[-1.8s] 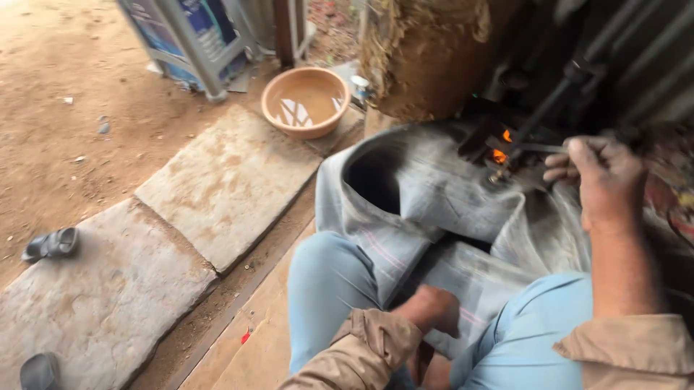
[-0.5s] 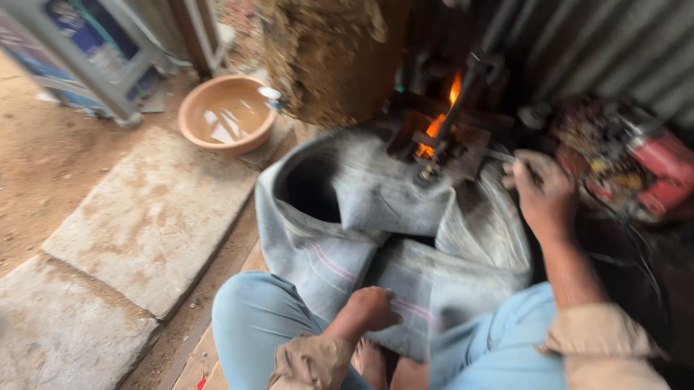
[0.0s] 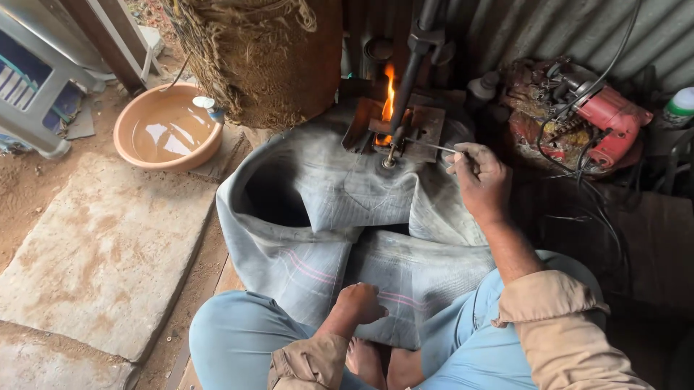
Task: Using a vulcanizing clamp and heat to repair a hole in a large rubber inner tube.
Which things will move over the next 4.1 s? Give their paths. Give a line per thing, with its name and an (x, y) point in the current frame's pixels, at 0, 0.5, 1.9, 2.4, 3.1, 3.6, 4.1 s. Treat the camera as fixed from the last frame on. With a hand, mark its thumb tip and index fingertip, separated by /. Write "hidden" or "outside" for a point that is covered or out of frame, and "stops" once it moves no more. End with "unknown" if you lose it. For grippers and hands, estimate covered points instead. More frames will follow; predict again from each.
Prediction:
thin metal rod tool: (442, 148) (446, 148) (410, 171) (354, 151) (354, 147) (358, 148) (362, 156)
right hand: (458, 155)/(458, 149) (458, 157)/(459, 147) (407, 173)/(409, 166) (356, 174)/(352, 166) (351, 167)/(346, 152) (352, 170)/(350, 164) (358, 175)/(356, 166)

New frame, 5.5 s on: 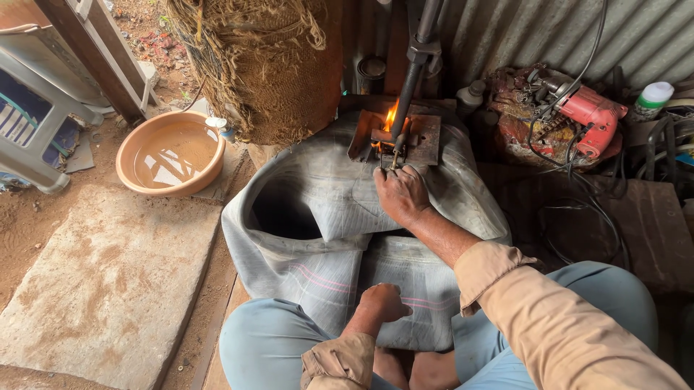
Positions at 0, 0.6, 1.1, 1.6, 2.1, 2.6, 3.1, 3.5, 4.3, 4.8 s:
thin metal rod tool: (381, 160) (382, 161) (386, 158) (383, 165) (381, 162) (386, 162) (412, 158) (459, 166) (499, 166) (539, 166)
left hand: (410, 313)/(395, 300) (409, 313)/(395, 299) (409, 313)/(395, 298) (410, 313)/(395, 298) (408, 311)/(394, 297) (408, 313)/(394, 298) (407, 311)/(394, 296) (409, 311)/(397, 294) (450, 325)/(442, 321) (531, 313)/(506, 322)
right hand: (387, 181)/(384, 178) (388, 185)/(383, 174) (393, 179)/(384, 165) (381, 185)/(375, 173) (371, 180)/(377, 180) (377, 179)/(382, 180) (418, 166)/(422, 157) (469, 166)/(472, 158) (571, 178)/(562, 181) (579, 164)/(569, 160)

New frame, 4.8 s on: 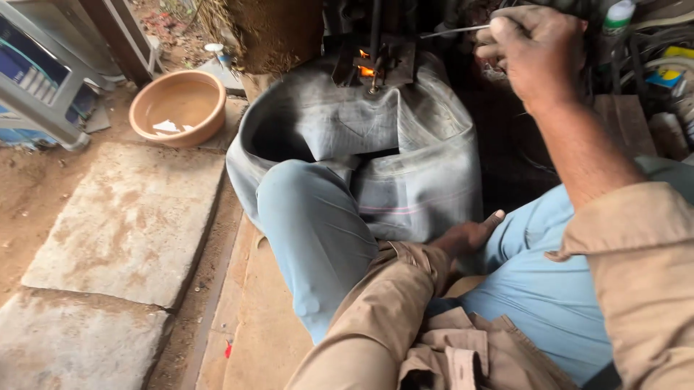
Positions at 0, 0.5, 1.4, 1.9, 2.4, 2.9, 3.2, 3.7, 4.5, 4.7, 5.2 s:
thin metal rod tool: (466, 29) (425, 55) (399, 29) (401, 32) (402, 35) (397, 25) (405, 34) (409, 40) (346, 99) (341, 103) (339, 111)
left hand: (500, 212)/(485, 233) (491, 223)/(469, 248) (413, 223)/(403, 224) (418, 293)/(409, 293) (426, 259)/(421, 257) (419, 228)/(417, 216) (420, 225)/(417, 219) (399, 222)/(395, 224) (348, 116)/(362, 121) (349, 121)/(359, 125) (356, 126)/(360, 132)
right hand: (495, 20)/(489, 21) (448, 44)/(443, 44) (413, 22)/(412, 23) unknown

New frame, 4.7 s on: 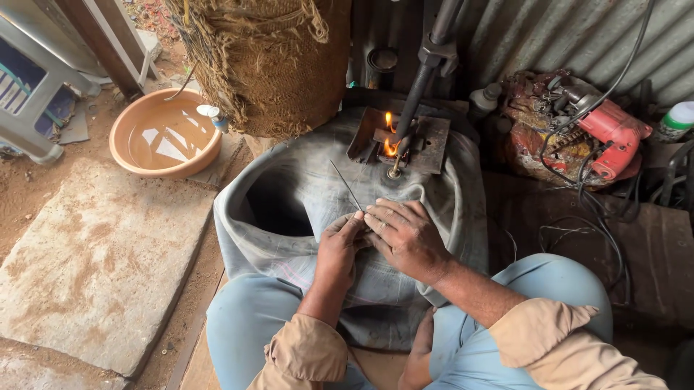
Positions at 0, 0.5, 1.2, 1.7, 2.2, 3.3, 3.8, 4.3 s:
thin metal rod tool: (351, 194) (347, 193) (359, 181) (363, 179) (368, 179) (369, 178) (370, 177) (376, 186)
left hand: (358, 212)/(369, 217) (366, 216)/(369, 221) (364, 203)/(362, 208) (368, 211)/(362, 205) (366, 213)/(362, 204) (367, 207)/(365, 203) (368, 206)/(364, 200) (368, 205)/(362, 196)
right hand: (371, 236)/(365, 216) (394, 243)/(394, 229) (408, 263)/(399, 240) (404, 267)/(394, 241) (409, 265)/(398, 238) (404, 261)/(398, 235) (400, 253)/(397, 232) (399, 253)/(397, 231)

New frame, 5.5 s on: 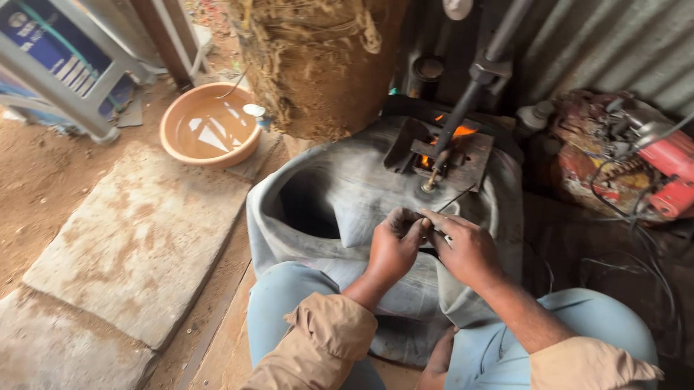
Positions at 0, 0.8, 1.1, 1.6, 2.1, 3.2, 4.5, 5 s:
thin metal rod tool: (445, 206) (425, 208) (422, 202) (424, 203) (423, 202) (424, 199) (450, 194) (478, 166)
left hand: (425, 221)/(422, 222) (413, 216)/(418, 221) (415, 215)/(421, 223) (415, 216)/(420, 222) (416, 216)/(421, 220) (415, 216)/(418, 219) (415, 216)/(417, 220) (421, 284)/(409, 269)
right hand: (430, 233)/(421, 208) (423, 237)/(421, 222) (420, 240)/(421, 234) (425, 239)/(423, 237) (427, 241)/(423, 239) (422, 248)/(420, 247) (449, 205)/(450, 192) (498, 178)/(494, 170)

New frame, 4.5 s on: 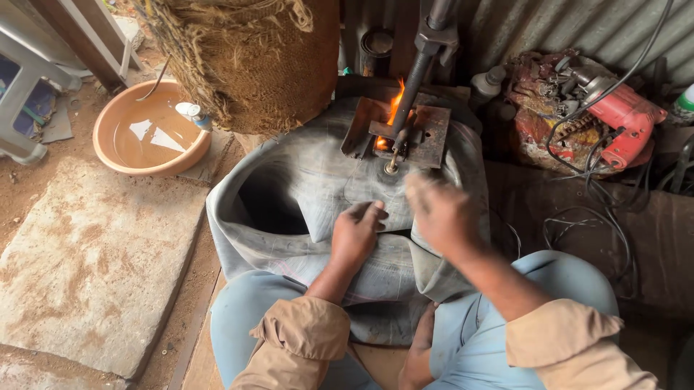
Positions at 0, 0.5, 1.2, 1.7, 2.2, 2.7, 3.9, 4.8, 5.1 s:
thin metal rod tool: (410, 179) (437, 145) (458, 139) (450, 147) (456, 134) (445, 142) (445, 143) (443, 138) (432, 142)
left hand: (380, 204)/(383, 207) (396, 270)/(383, 256) (391, 270)/(378, 254) (369, 213)/(355, 174) (361, 216)/(364, 180) (369, 217)/(362, 179) (367, 218)/(358, 175) stops
right hand: (410, 190)/(410, 176) (457, 156)/(454, 148) (482, 143)/(480, 136) (473, 151)/(471, 144) (475, 128)/(474, 128) (464, 140)/(459, 134) (460, 139)/(459, 133) (463, 136)/(463, 131) (457, 136)/(456, 133)

